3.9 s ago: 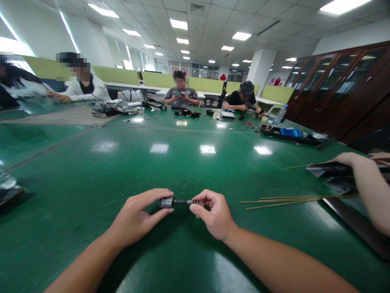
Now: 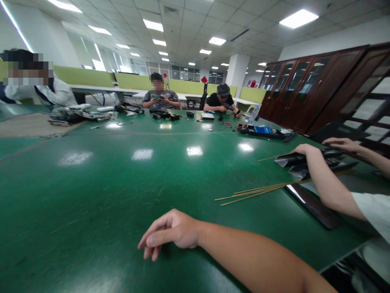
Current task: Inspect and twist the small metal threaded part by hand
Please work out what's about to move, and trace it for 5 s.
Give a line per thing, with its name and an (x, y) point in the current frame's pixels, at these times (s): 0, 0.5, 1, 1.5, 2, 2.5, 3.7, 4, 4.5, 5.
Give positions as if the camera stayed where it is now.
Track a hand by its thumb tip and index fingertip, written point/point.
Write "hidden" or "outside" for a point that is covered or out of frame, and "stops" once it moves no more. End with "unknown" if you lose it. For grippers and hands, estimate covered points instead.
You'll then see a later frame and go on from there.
small metal threaded part: hidden hidden hidden (153, 203) (164, 215) (165, 218) (165, 220) stops
right hand: (148, 244)/(141, 248) (145, 252)/(139, 252) (141, 250)/(159, 246) (170, 218)/(179, 219) (167, 225)/(167, 208) (169, 222)/(166, 217) (168, 224)/(167, 220) stops

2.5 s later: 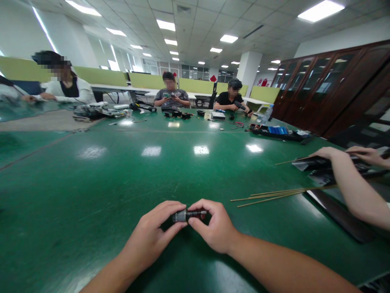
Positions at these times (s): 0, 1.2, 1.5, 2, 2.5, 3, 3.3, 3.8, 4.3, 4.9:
left hand: (182, 223)/(186, 209) (179, 227)/(186, 211) (179, 227)/(185, 212) (177, 226)/(185, 211) (177, 227)/(184, 211) (176, 225)/(182, 210) (175, 225)/(181, 209) (174, 224)/(181, 208) (173, 223)/(180, 208) (172, 221)/(178, 207)

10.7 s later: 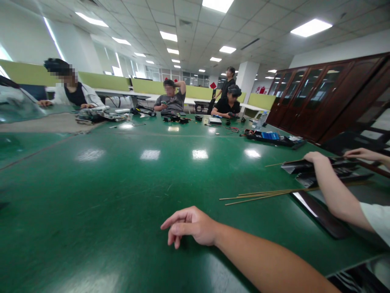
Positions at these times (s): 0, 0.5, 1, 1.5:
small metal threaded part: hidden (130, 189) (170, 210) (173, 212)
right hand: (172, 232)/(162, 230) (180, 207)/(179, 202) (175, 216)/(178, 199) (174, 217)/(174, 212)

